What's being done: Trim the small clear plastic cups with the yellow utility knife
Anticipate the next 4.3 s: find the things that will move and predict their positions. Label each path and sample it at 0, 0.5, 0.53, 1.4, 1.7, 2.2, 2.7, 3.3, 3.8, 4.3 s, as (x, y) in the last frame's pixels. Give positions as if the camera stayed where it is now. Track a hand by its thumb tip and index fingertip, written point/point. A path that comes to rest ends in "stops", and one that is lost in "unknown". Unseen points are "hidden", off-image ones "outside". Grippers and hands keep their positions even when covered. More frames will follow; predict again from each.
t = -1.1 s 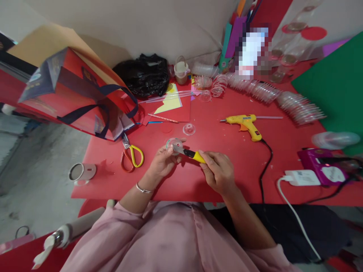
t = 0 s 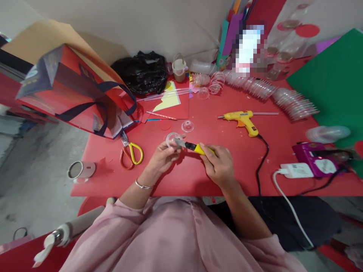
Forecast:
left hand: (175, 147)/(178, 144) (173, 144)/(174, 141) (173, 144)/(174, 141) (172, 141)/(173, 139) (172, 141)/(173, 137) (167, 138)/(171, 143) (165, 137)/(171, 143) (165, 136)/(172, 144) (167, 137)/(172, 141) (164, 134)/(173, 134)

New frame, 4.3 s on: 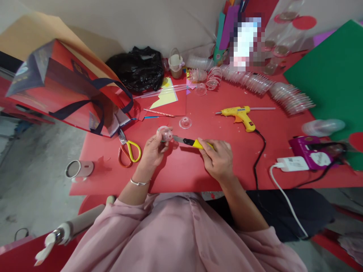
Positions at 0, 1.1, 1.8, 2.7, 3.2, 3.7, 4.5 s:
yellow utility knife: (196, 144) (196, 144) (198, 143) (204, 154) (199, 157) (193, 160) (191, 158)
small clear plastic cup: (165, 134) (166, 134) (163, 137) (181, 143) (181, 145) (184, 148) (178, 146)
left hand: (161, 131)/(170, 131) (163, 132)/(168, 132) (170, 140)/(161, 128) (189, 150)/(180, 133) (184, 152)/(181, 137) (185, 153)/(188, 139) (182, 152)/(179, 138)
right hand: (202, 149)/(199, 139) (201, 149)/(198, 139) (203, 150)/(200, 138) (211, 163)/(204, 150) (208, 166)/(198, 153) (201, 167)/(192, 156) (200, 167)/(193, 156)

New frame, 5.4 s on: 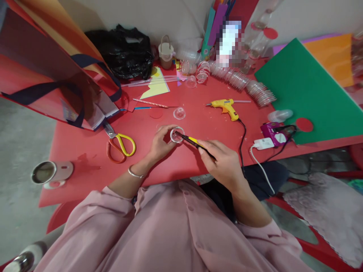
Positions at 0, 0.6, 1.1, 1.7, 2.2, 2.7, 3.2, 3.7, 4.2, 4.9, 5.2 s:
yellow utility knife: (196, 144) (196, 144) (191, 145) (191, 144) (190, 144) (190, 144) (191, 147) (192, 145) (193, 146) stops
small clear plastic cup: (177, 134) (177, 135) (177, 136) (176, 134) (177, 134) (177, 135) (177, 136) (175, 133) (179, 132) (169, 132) (170, 132)
left hand: (182, 140)/(178, 128) (182, 140)/(178, 129) (183, 141)/(179, 131) (180, 138)/(177, 128) (181, 138)/(177, 128) (181, 139)/(177, 129) (179, 138)/(178, 129) (179, 136)/(176, 126) (179, 140)/(174, 127) (166, 136)/(167, 124) (167, 136)/(170, 125)
right hand: (203, 150)/(197, 141) (203, 149)/(196, 141) (198, 154)/(193, 145) (200, 156)/(194, 145) (198, 155)/(193, 145) (198, 155)/(193, 145) (197, 159)/(190, 147) (201, 157)/(192, 145) (202, 155)/(195, 144) (200, 161)/(192, 150) (200, 162)/(194, 149)

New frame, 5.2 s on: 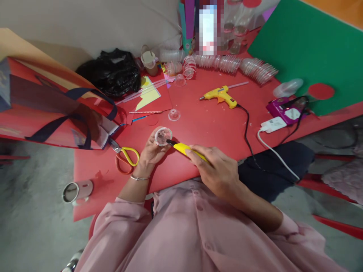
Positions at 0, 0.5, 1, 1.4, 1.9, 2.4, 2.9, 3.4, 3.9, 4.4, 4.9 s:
left hand: (160, 142)/(163, 130) (163, 142)/(164, 125) (165, 141)/(165, 124) (165, 141)/(164, 124) (166, 141)/(166, 125) (162, 131)/(163, 135) (158, 132)/(166, 136) (159, 132)/(159, 144) (160, 131)/(160, 143) (155, 130)/(160, 142) (154, 130)/(161, 141)
right hand: (197, 161)/(185, 149) (198, 161)/(184, 149) (199, 156)/(187, 145) (199, 157)/(187, 145) (198, 157)/(187, 147) (197, 156)/(187, 146) (195, 157)/(184, 146) (193, 157)/(183, 146) stops

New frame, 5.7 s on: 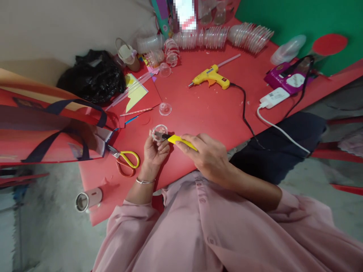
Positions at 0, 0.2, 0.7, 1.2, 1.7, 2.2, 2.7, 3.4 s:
yellow utility knife: (178, 141) (178, 140) (178, 139) (179, 140) (177, 141) (177, 141) (174, 138) (185, 142)
left hand: (153, 130)/(155, 141) (153, 129)/(156, 141) (149, 129)/(156, 140) (146, 129)/(155, 140) (147, 129)/(157, 138) (150, 129)/(159, 136) (150, 130)/(158, 131) (151, 133)/(158, 129)
right hand: (187, 148)/(176, 141) (187, 148)/(177, 140) (188, 147)/(176, 139) (194, 148)/(181, 140) (186, 149)/(179, 138) (185, 149)/(178, 138) (189, 142)/(176, 133) (191, 147)/(182, 137)

